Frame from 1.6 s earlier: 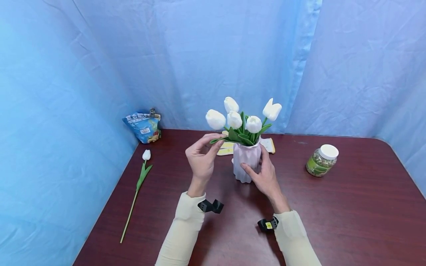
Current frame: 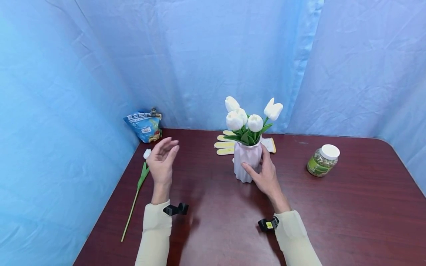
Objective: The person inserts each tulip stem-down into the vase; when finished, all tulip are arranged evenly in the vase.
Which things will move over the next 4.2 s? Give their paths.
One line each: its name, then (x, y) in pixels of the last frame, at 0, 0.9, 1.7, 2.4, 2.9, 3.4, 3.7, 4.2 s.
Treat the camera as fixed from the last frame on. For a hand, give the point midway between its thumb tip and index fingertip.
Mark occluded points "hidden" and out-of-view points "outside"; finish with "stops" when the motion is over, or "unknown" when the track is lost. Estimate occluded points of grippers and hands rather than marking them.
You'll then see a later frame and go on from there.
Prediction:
white tulip with green stem: (138, 188) (138, 188) (138, 188) (139, 189) (137, 189) (135, 189) (139, 187) (150, 189)
left hand: (179, 142) (134, 166) (137, 183) (140, 195) (136, 198) (135, 197) (142, 194) (156, 191)

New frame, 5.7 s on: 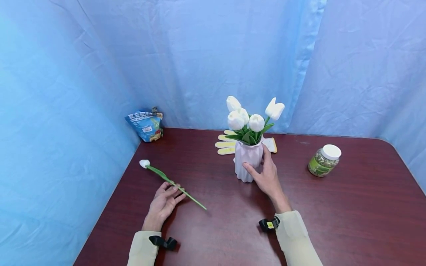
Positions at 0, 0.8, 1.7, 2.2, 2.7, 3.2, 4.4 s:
white tulip with green stem: (170, 182) (169, 178) (168, 168) (169, 160) (170, 153) (180, 144) (188, 133)
left hand: (179, 185) (181, 178) (180, 168) (180, 160) (182, 152) (194, 143) (207, 132)

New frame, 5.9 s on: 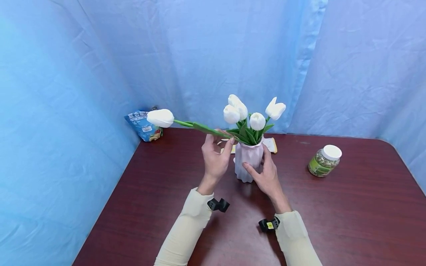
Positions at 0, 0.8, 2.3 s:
white tulip with green stem: (200, 128) (212, 131) (228, 130)

